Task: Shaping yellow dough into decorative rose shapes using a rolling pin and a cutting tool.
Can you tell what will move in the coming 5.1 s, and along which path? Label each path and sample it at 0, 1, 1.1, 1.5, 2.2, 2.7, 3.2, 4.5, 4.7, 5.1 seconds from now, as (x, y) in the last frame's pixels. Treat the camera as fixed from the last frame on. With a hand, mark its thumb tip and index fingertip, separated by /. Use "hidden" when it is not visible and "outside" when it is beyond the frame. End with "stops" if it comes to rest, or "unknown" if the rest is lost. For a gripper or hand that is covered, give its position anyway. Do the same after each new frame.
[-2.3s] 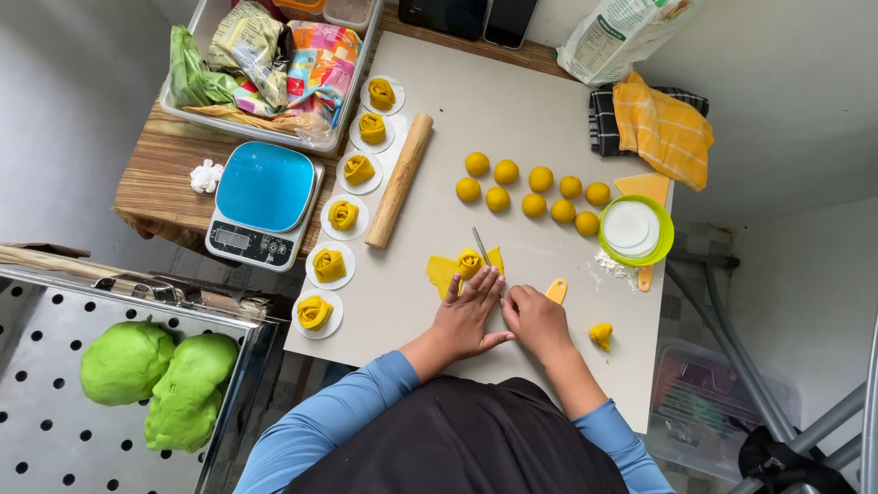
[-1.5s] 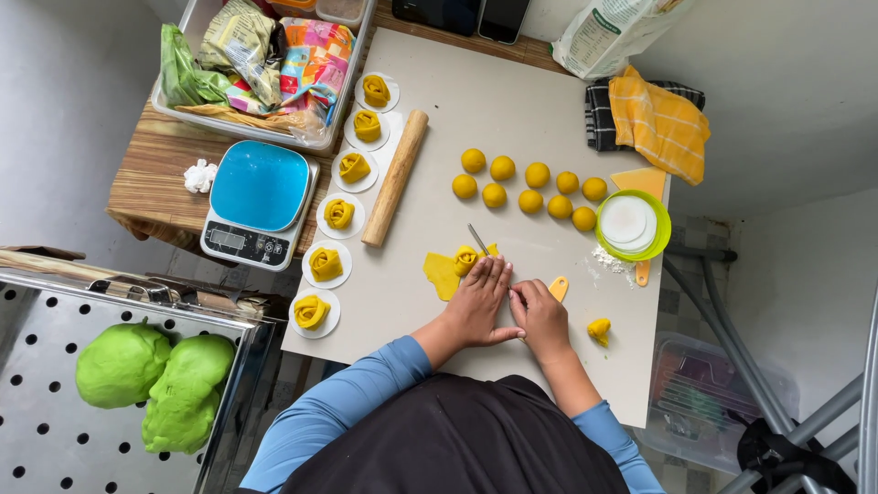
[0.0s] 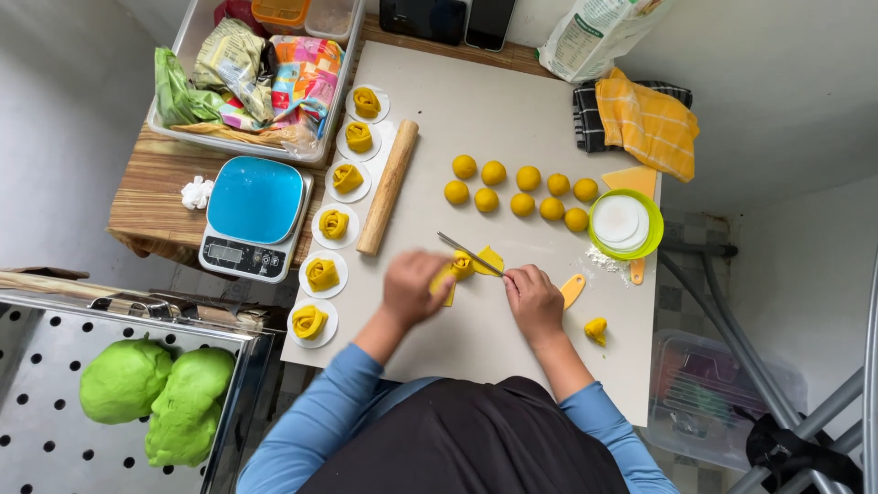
thin metal rod: (476, 257) (477, 250) (478, 249) (481, 242) (475, 254) (481, 240) (481, 238) (477, 253) (477, 254) (477, 247)
left hand: (455, 280)/(455, 262) (459, 269)/(459, 233) (461, 269)/(459, 229) (466, 257)/(461, 219) (451, 275)/(455, 244) (463, 264)/(458, 225) stops
right hand: (505, 279)/(509, 277) (490, 281)/(505, 252) (490, 277)/(506, 248) (491, 266)/(511, 237) (478, 301)/(500, 266) (484, 269)/(512, 232) (481, 271)/(510, 232) (467, 316)/(496, 274) (463, 318)/(497, 276) (479, 283)/(508, 247)

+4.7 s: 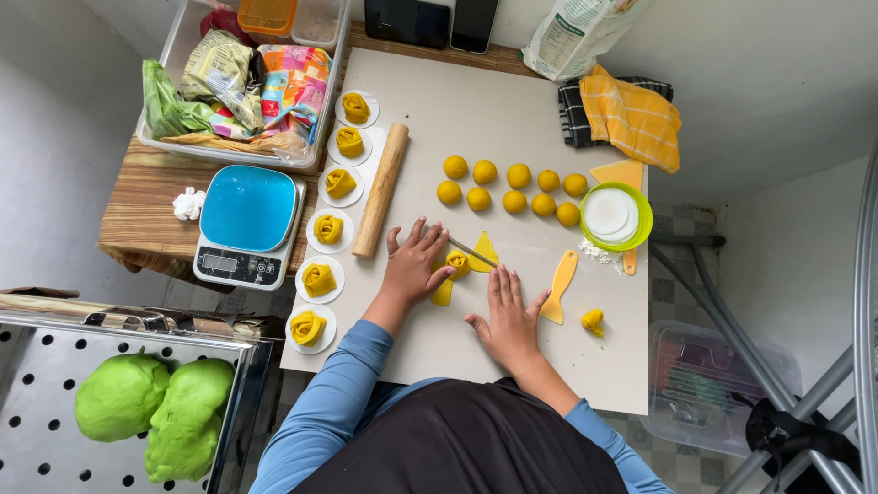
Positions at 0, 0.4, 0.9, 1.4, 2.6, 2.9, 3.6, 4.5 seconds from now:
thin metal rod: (472, 252) (472, 245) (473, 251) (472, 251) (468, 230) (467, 232) (466, 234) (466, 240)
left hand: (456, 265)/(448, 234) (460, 265)/(449, 228) (457, 266)/(448, 236) (455, 264)/(447, 236) (447, 254)/(441, 237) (447, 254)/(440, 238) (446, 255)/(441, 239) (431, 243)/(432, 241)
right hand: (462, 316)/(492, 273) (475, 281)/(502, 244) (470, 307)/(497, 266) (469, 306)/(496, 267) (472, 263)/(484, 234) (476, 263)/(488, 236) (468, 272)/(485, 243) (501, 235)/(510, 240)

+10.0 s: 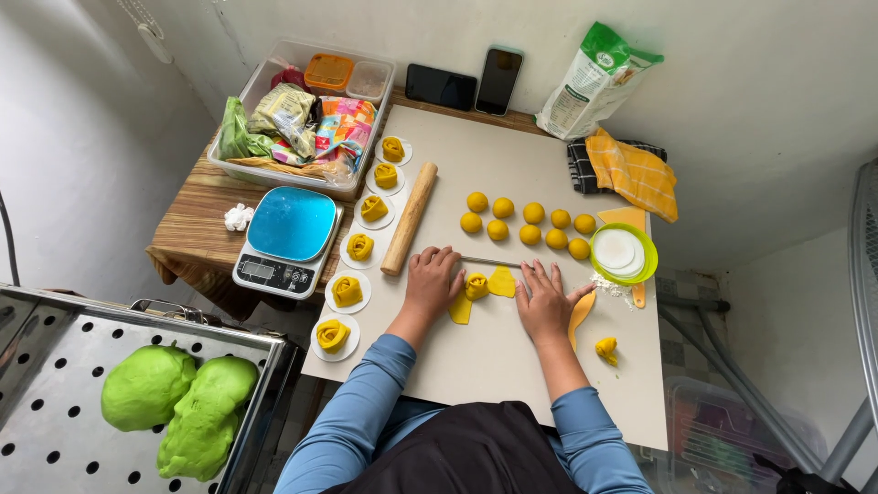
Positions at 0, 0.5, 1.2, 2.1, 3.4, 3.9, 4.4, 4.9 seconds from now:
left hand: (462, 272)/(459, 255) (462, 270)/(460, 254) (462, 268)/(458, 253) (461, 266)/(459, 253) (470, 265)/(489, 253) (480, 265)/(490, 263) (480, 263)/(487, 262) (477, 260)/(483, 259)
right hand: (518, 282)/(522, 265) (520, 281)/(519, 269) (510, 269)/(511, 272) (502, 267)/(504, 272) (495, 280)/(488, 257) (492, 279)/(493, 253) (496, 283)/(497, 258) (494, 293)/(506, 274)

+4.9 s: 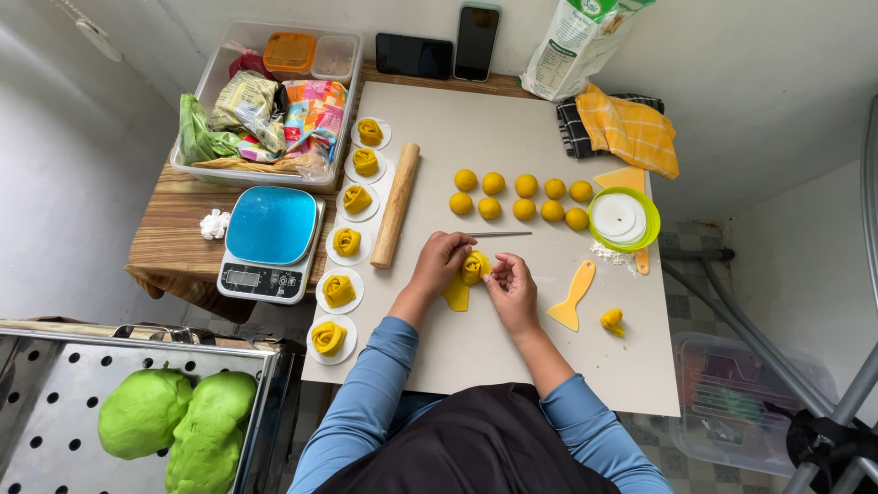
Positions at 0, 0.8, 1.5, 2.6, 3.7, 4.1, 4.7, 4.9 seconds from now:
left hand: (467, 245)/(474, 243) (462, 244)/(471, 238) (453, 235)/(466, 233) (437, 267)/(437, 269) (454, 274)/(441, 263) (449, 270)/(446, 276) (450, 276)/(446, 275) (453, 270)/(452, 270)
right hand: (489, 277)/(500, 256) (488, 279)/(490, 264) (486, 281)/(487, 271) (460, 311)/(465, 306) (466, 304)/(469, 303) (467, 302)/(469, 304) (467, 301)/(470, 299) (482, 290)/(480, 289)

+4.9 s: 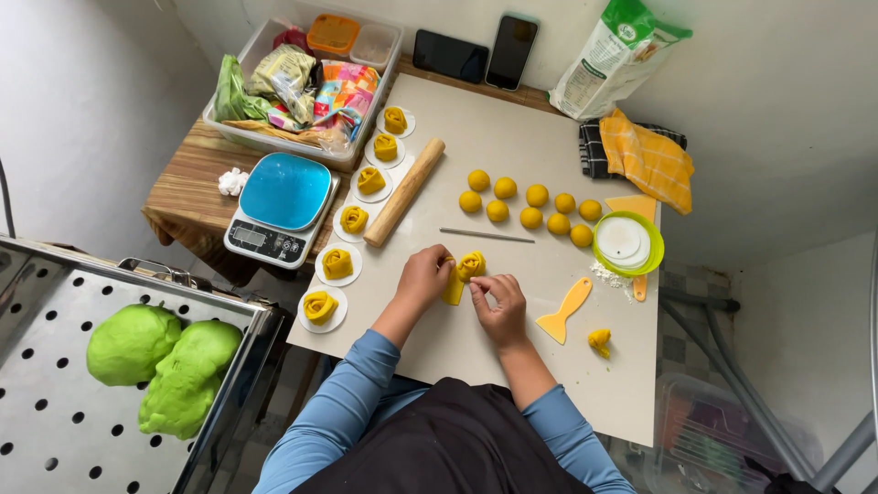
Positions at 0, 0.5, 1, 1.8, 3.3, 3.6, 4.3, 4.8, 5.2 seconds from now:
left hand: (450, 261)/(449, 262) (452, 256)/(453, 258) (454, 250)/(451, 244) (457, 246)/(458, 238) (458, 244)/(469, 232) (458, 248)/(467, 236) (456, 253)/(469, 237) (464, 260)/(469, 240) (467, 262)/(469, 239)
right hand: (473, 283)/(472, 281) (443, 307)/(462, 293) (470, 288)/(470, 286) (480, 284)/(476, 281) (480, 279)/(486, 275) (478, 279)/(484, 268) (481, 282)/(489, 282) (479, 279)/(483, 278) (482, 280)/(484, 278)

